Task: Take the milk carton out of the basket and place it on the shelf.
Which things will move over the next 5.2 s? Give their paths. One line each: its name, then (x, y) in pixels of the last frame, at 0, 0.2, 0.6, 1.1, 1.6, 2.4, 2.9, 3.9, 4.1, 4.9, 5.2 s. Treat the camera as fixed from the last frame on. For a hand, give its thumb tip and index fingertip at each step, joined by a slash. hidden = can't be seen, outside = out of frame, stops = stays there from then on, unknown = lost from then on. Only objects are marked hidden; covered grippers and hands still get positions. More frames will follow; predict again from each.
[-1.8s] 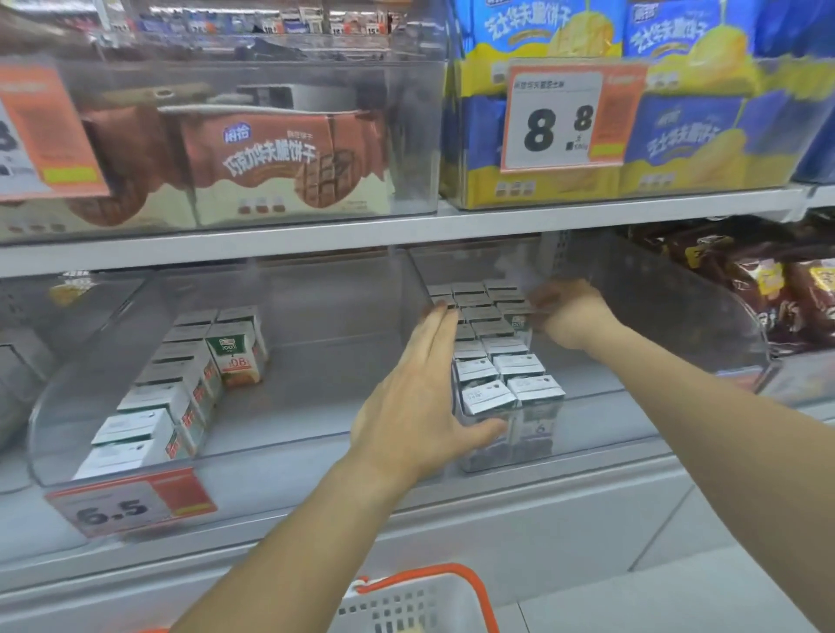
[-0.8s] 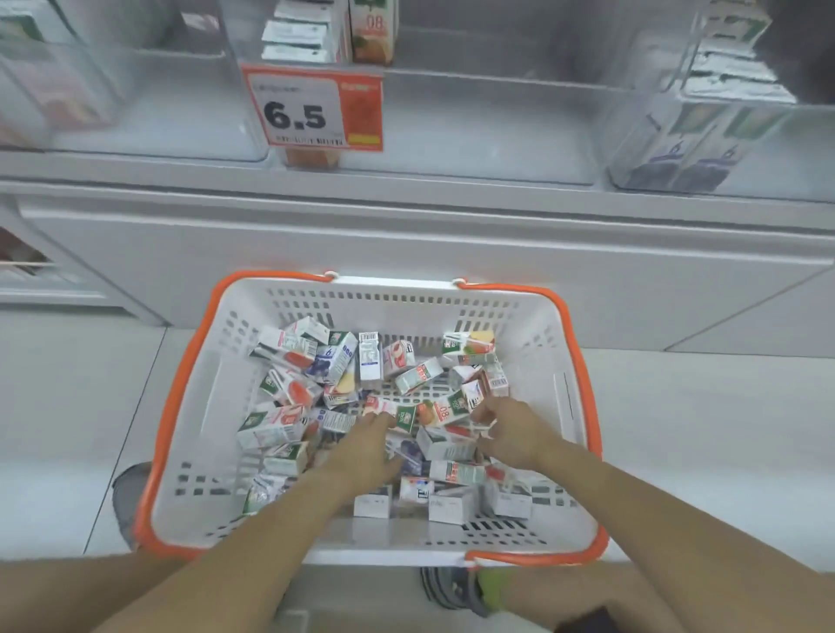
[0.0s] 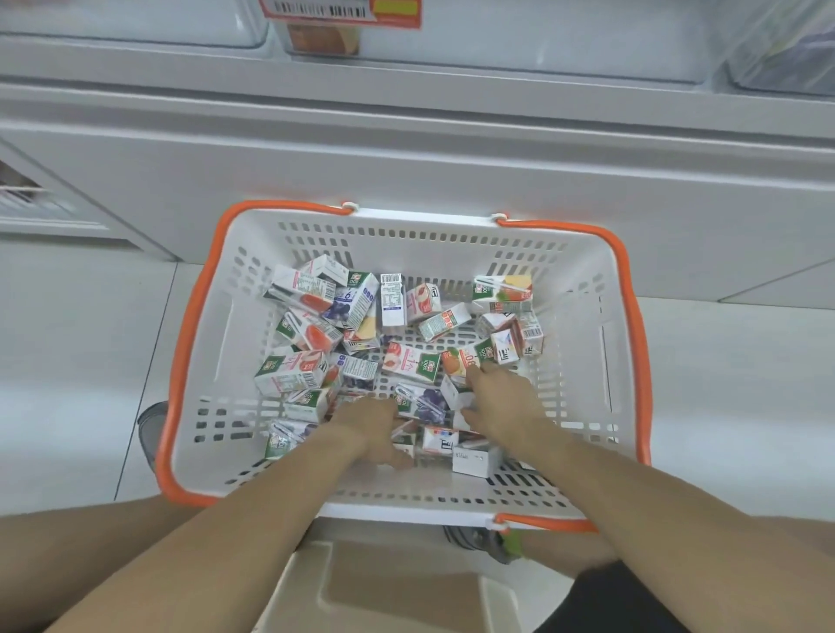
pink peach drink carton: (459, 395) (459, 395) (462, 384) (462, 286) (359, 165) outside outside stops
orange fruit drink carton: (401, 444) (407, 439) (399, 425) (411, 339) (307, 274) outside outside outside outside outside outside
left hand: (412, 462)/(392, 413) (423, 462)/(400, 413) (415, 436)/(402, 401) (399, 329)/(417, 323) (360, 208)/(360, 190) outside outside outside outside outside (339, 49)/(355, 41)
right hand: (468, 402)/(471, 375) (462, 417)/(463, 366) (460, 392)/(472, 376) (494, 275)/(487, 282) (399, 180)/(406, 148) outside outside outside outside outside (501, 240)/(508, 236)

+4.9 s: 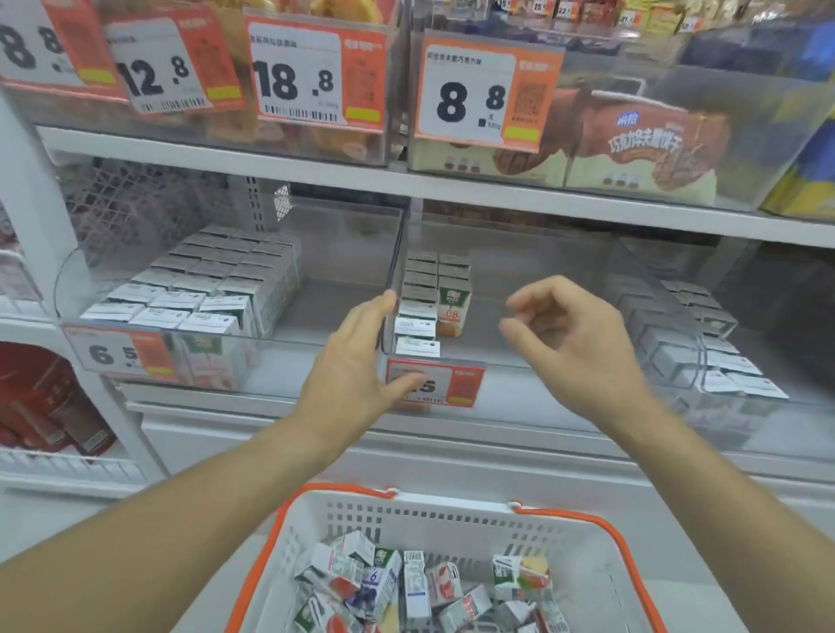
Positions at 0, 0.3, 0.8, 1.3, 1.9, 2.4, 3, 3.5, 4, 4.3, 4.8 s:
pink peach drink carton: (330, 572) (330, 572) (330, 572) (336, 595) (402, 589) (561, 548) (744, 381) (690, 357) (653, 446) (430, 436) (294, 261)
purple grape drink carton: (415, 585) (415, 585) (415, 585) (416, 586) (487, 575) (668, 485) outside (730, 338) (738, 342) stops
left hand: (425, 380)/(395, 297) (439, 437)/(447, 432) (304, 588)/(322, 542) (336, 610)/(321, 579) (412, 600)/(398, 563) (564, 543)/(547, 532) (813, 400)/(745, 314) (754, 343)/(688, 309) (755, 401)/(688, 403) (519, 427)/(460, 334) (212, 349)/(202, 316)
right hand: (506, 323)/(512, 312) (533, 546)/(539, 546) outside outside/(427, 599) (502, 562)/(504, 569) (714, 487)/(704, 467) outside (736, 348)/(728, 330) (718, 426)/(681, 375) (490, 435)/(485, 390) (296, 251)/(321, 239)

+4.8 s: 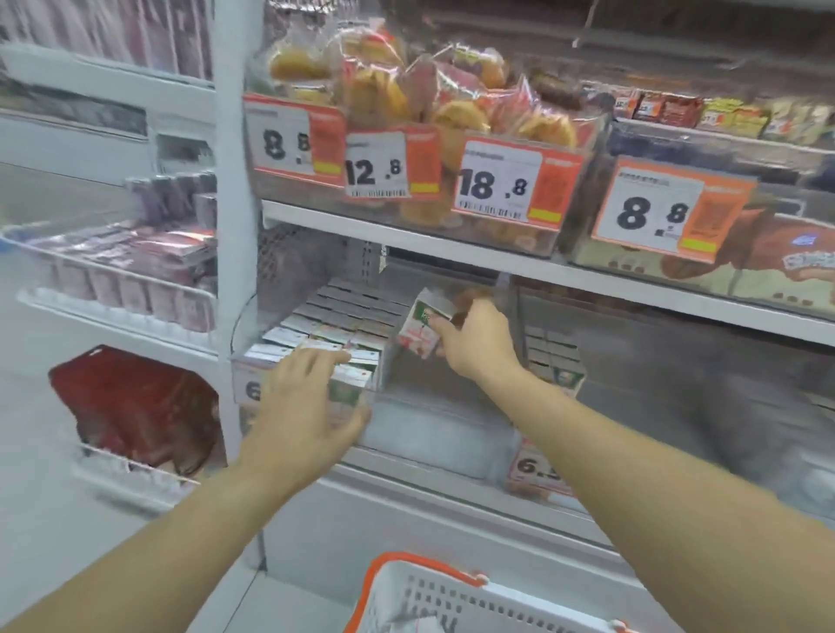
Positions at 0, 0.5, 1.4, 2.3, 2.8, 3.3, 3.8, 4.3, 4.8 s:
purple grape drink carton: outside outside outside outside outside outside outside outside (421, 494)
pink peach drink carton: outside outside outside outside outside outside outside outside (481, 420)
left hand: (365, 402)/(347, 366) (350, 398)/(331, 381) outside outside outside outside outside outside (446, 493)/(421, 464)
right hand: (433, 317)/(452, 307) (428, 318)/(444, 303) outside outside outside outside outside outside (498, 438)/(508, 402)

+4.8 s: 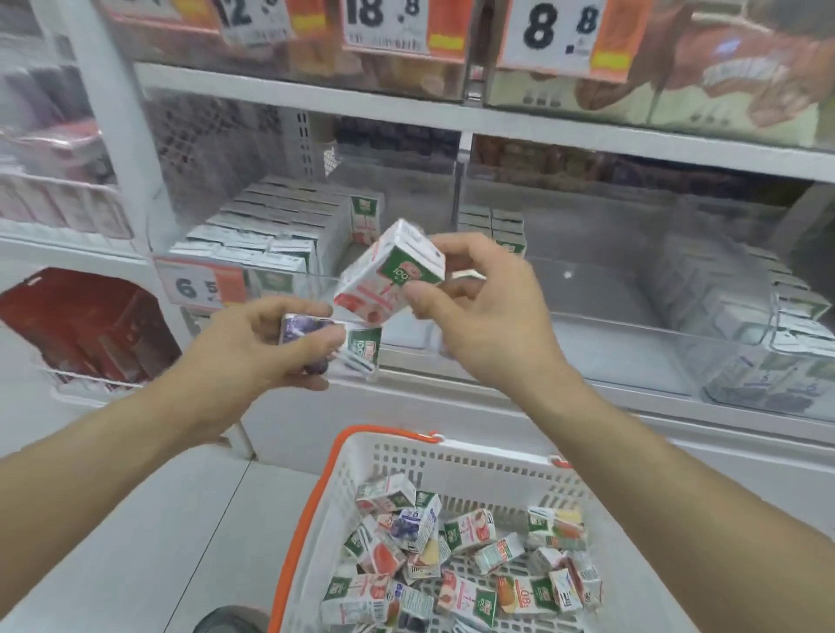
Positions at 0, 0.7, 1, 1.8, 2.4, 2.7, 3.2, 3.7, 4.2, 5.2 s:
purple grape drink carton: (330, 343) (255, 296) (291, 302) outside outside (825, 319) stops
pink peach drink carton: (389, 273) (356, 223) stops
orange fruit drink carton: (556, 525) (556, 525) (556, 525) (556, 525) (556, 525) (556, 525) (556, 525) (556, 525) (555, 522) (529, 503)
pink peach drink carton: (470, 530) (470, 530) (470, 530) (470, 530) (470, 530) (470, 530) (470, 530) (470, 530) (469, 525) (474, 514)
left hand: (352, 339)/(340, 325) (280, 320)/(267, 281) (294, 287)/(305, 288) (763, 326)/(713, 323) (815, 365)/(800, 255) (818, 365)/(805, 263) (772, 350)/(790, 284) (465, 551)/(474, 527) (477, 538)/(469, 502) (516, 520)/(492, 485)
right hand: (408, 290)/(416, 254) (375, 223)/(384, 192) (353, 235)/(326, 210) outside outside (815, 321)/(830, 303) outside (605, 540)/(593, 523) (553, 542)/(578, 511) (540, 513)/(550, 490)

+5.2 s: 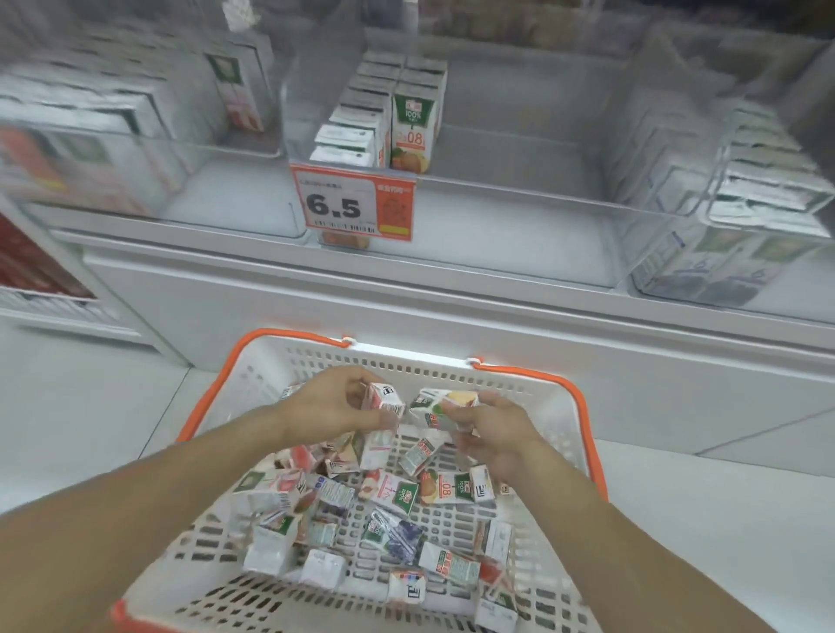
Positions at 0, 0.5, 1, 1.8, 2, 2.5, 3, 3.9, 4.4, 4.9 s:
orange fruit drink carton: (444, 407) (419, 256) (361, 196) (345, 249) (402, 97) (410, 117) (410, 135) stops
pink peach drink carton: (381, 418) (295, 334) (290, 262) (254, 242) (255, 206) (226, 170) (199, 131) (162, 48) (218, 94) (221, 97)
left hand: (401, 425)/(392, 390) (347, 263)/(362, 310) (360, 164)/(399, 223) (359, 189)/(439, 178) (285, 129)/(325, 173) (207, 117)/(236, 165) (179, 84)/(214, 123) (122, 147)/(99, 116) (135, 148)/(102, 130) (126, 158)/(132, 131)
right hand: (445, 417)/(470, 395) (432, 318)/(441, 219) (402, 277)/(370, 220) (376, 256)/(371, 199) (421, 139)/(446, 72) (406, 116)/(426, 83) (378, 61)/(395, 50) (172, 44)/(203, 4) (233, 98)/(270, 30) (235, 219)/(177, 193)

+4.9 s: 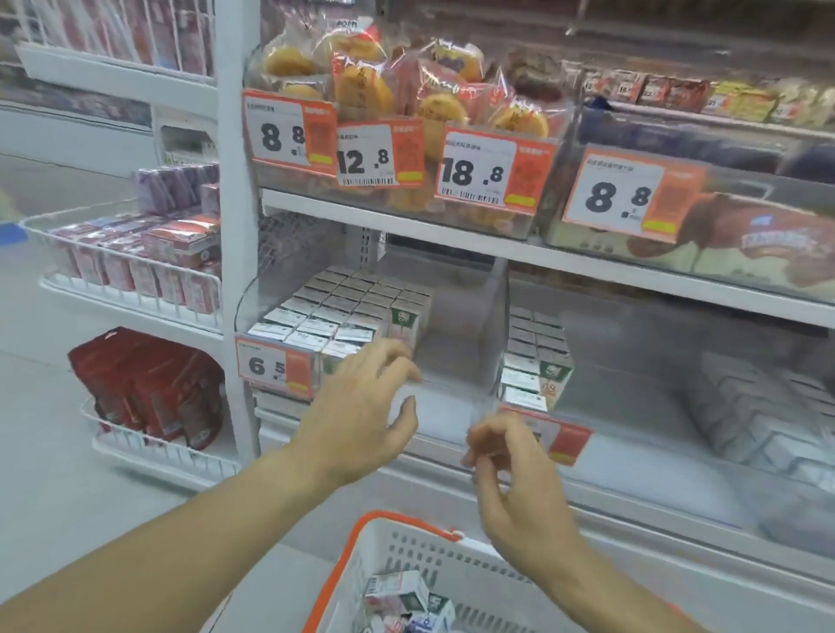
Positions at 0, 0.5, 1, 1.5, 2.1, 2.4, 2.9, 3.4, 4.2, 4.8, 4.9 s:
pink peach drink carton: hidden outside outside outside outside outside outside outside outside (504, 335) (450, 318)
purple grape drink carton: outside outside outside outside outside (798, 615) outside outside outside hidden hidden
left hand: (412, 402)/(414, 382) outside outside outside outside (637, 624)/outside outside outside/(830, 555) outside/(682, 491) (377, 378)/(367, 345) (362, 397)/(341, 356)
right hand: (478, 453)/(465, 440) outside outside outside outside/(575, 602) (756, 628)/(757, 564) outside outside (699, 624)/(660, 527) (455, 346)/(488, 324) (426, 328)/(452, 304)

